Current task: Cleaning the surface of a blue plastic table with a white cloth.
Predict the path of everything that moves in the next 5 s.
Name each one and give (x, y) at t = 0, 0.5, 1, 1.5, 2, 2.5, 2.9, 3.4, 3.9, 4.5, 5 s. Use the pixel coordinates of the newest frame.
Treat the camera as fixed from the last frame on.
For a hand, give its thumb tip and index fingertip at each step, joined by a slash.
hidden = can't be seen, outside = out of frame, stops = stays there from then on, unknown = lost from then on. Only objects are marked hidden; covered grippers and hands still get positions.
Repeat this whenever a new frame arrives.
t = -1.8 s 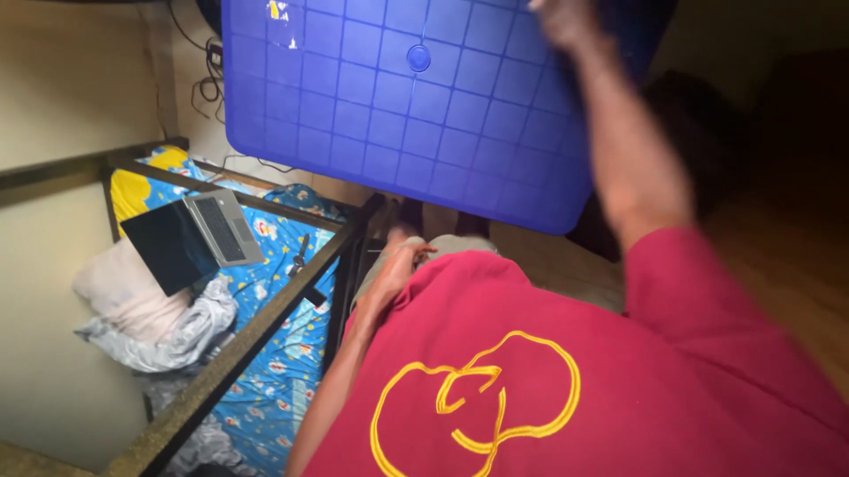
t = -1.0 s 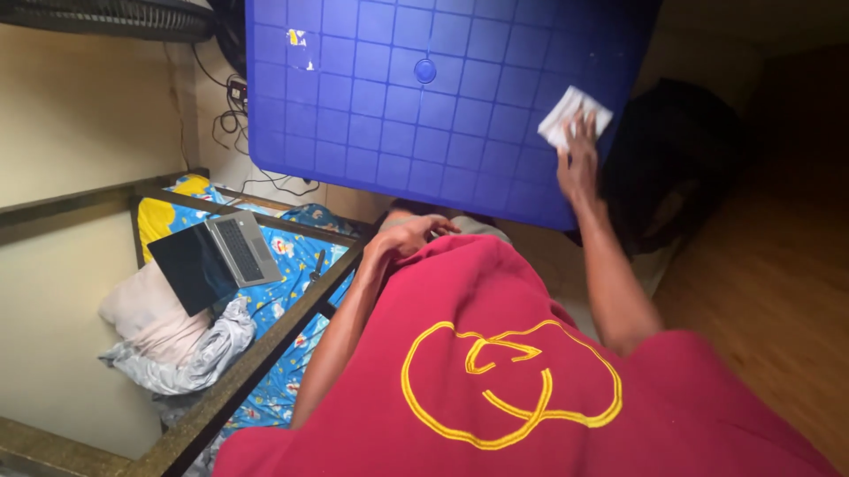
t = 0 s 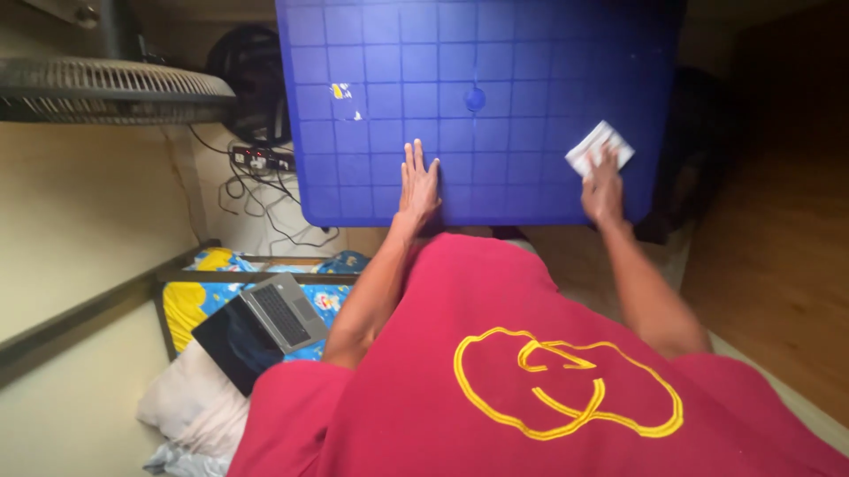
folded white cloth: (600, 151) (416, 115) (548, 141) outside (397, 107) (516, 131) (448, 2) (381, 148) outside outside (284, 106)
left hand: (432, 193)/(435, 157) (394, 183)/(392, 143) (441, 168)/(412, 101) (435, 186)/(415, 162) (424, 158)/(422, 156) (389, 134)/(376, 110) (353, 164)/(344, 136) (346, 177)/(323, 131) (337, 177)/(322, 134) (336, 174)/(316, 137) (346, 186)/(326, 150)
right hand: (584, 175)/(585, 148) (425, 150)/(409, 127) (546, 168)/(534, 146) outside (426, 136)/(393, 110) (523, 160)/(505, 132) (435, 50)/(438, 7) (395, 180)/(374, 150) (502, 30)/outside outside (318, 135)/(278, 114)

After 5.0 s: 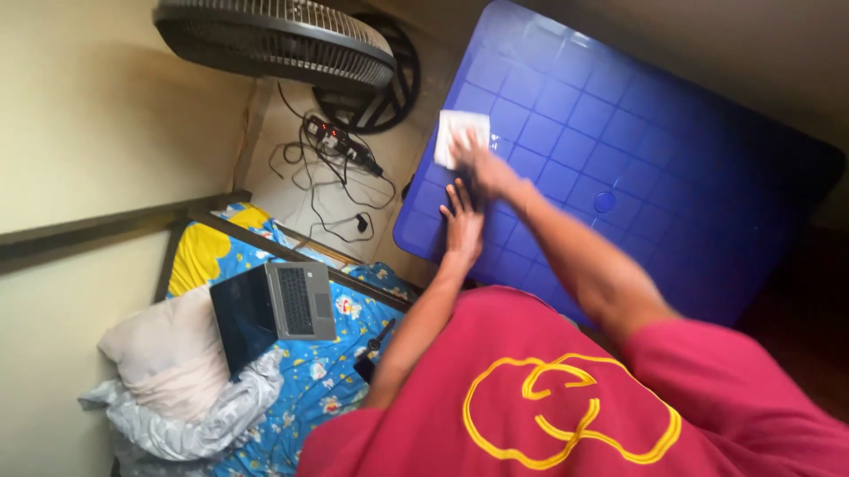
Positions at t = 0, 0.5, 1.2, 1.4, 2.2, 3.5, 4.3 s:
folded white cloth: (463, 139) (572, 198) (438, 210) (477, 258) (444, 198) (535, 212) (672, 216)
left hand: (473, 230)/(474, 192) (460, 243)/(454, 210) (431, 237)/(429, 214) (440, 228)/(438, 204) (452, 216)/(429, 194) (531, 218)/(527, 186) (537, 230)/(546, 190)
right hand: (478, 178)/(453, 142) (572, 238)/(564, 198) (453, 253)/(430, 229) (493, 290)/(472, 270) (457, 233)/(439, 216) (524, 253)/(525, 221) (648, 247)/(659, 212)

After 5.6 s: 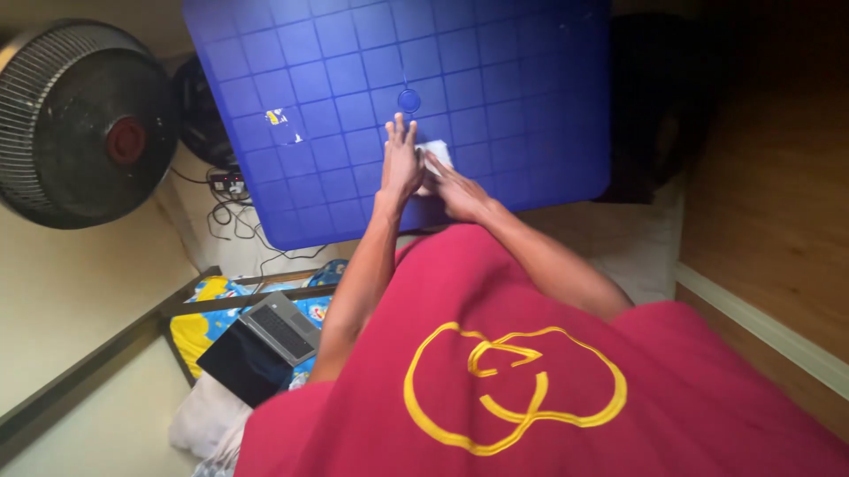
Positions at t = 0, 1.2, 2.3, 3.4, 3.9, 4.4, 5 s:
folded white cloth: (432, 163) (613, 45) (605, 63) (399, 198) (396, 200) stops
left hand: (419, 150)/(409, 121) (438, 148)/(440, 112) (426, 158)/(433, 109) (291, 153)/(267, 132) (271, 131)/(252, 103) (268, 134)/(250, 103) (263, 140)/(250, 105)
right hand: (455, 198)/(425, 155) (587, 104)/(596, 45) (618, 71)/(616, 57) (419, 236)/(388, 208) (413, 240)/(385, 211) stops

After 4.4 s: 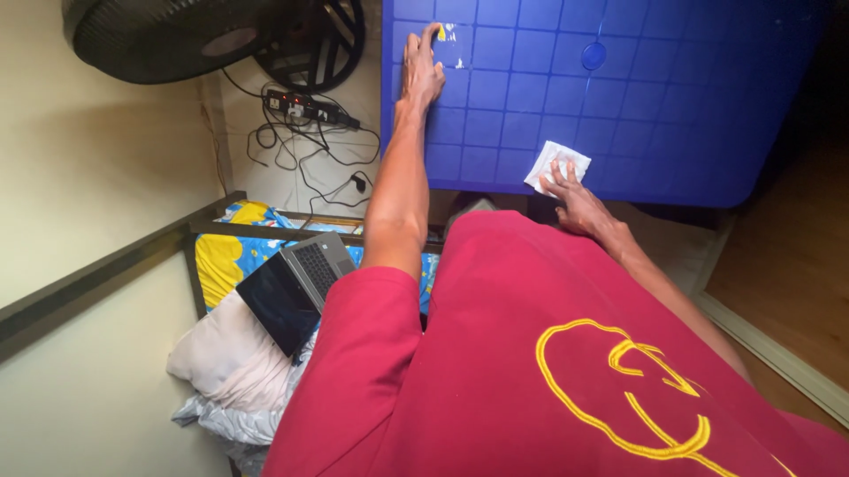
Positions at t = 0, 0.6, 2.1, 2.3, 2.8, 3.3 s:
folded white cloth: (557, 170) (558, 171) (555, 175) (547, 159) (520, 85) (485, 168)
left hand: (436, 63)/(437, 23) (427, 68)/(432, 26) (450, 88)/(450, 86) (444, 123)/(443, 126) (441, 150)/(441, 145) (468, 152)/(460, 152)
right hand: (564, 212)/(541, 176) (563, 214)/(540, 178) (560, 221)/(537, 182) (556, 201)/(531, 163) (524, 136)/(501, 89) (501, 206)/(471, 176)

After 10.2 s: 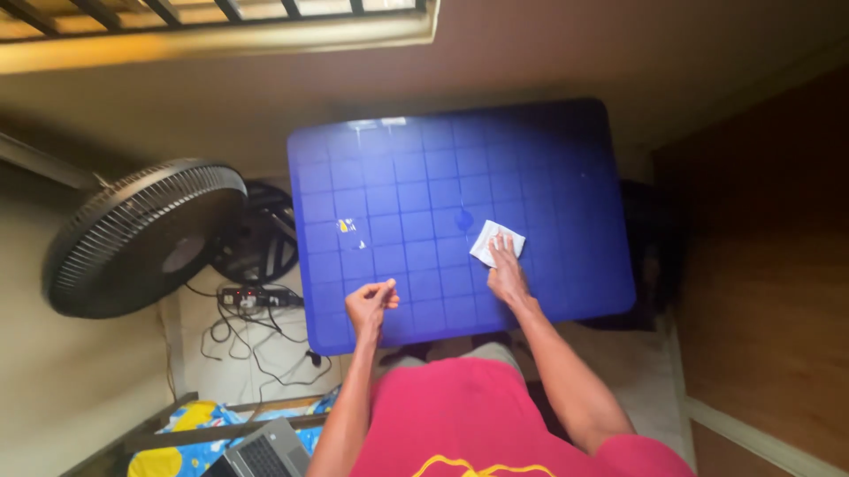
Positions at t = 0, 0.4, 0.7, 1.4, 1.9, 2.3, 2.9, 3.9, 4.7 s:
folded white cloth: (496, 244) (405, 282) (440, 311) (396, 278) (492, 277) (433, 237) (463, 300) (445, 313) (405, 288)
right hand: (497, 270)/(492, 239) (422, 308)/(399, 276) (444, 324)/(437, 304) (414, 314)/(393, 283) (495, 277)/(487, 268) (438, 253)/(426, 231) (467, 313)/(460, 293) (450, 317)/(445, 301) (422, 314)/(400, 289)

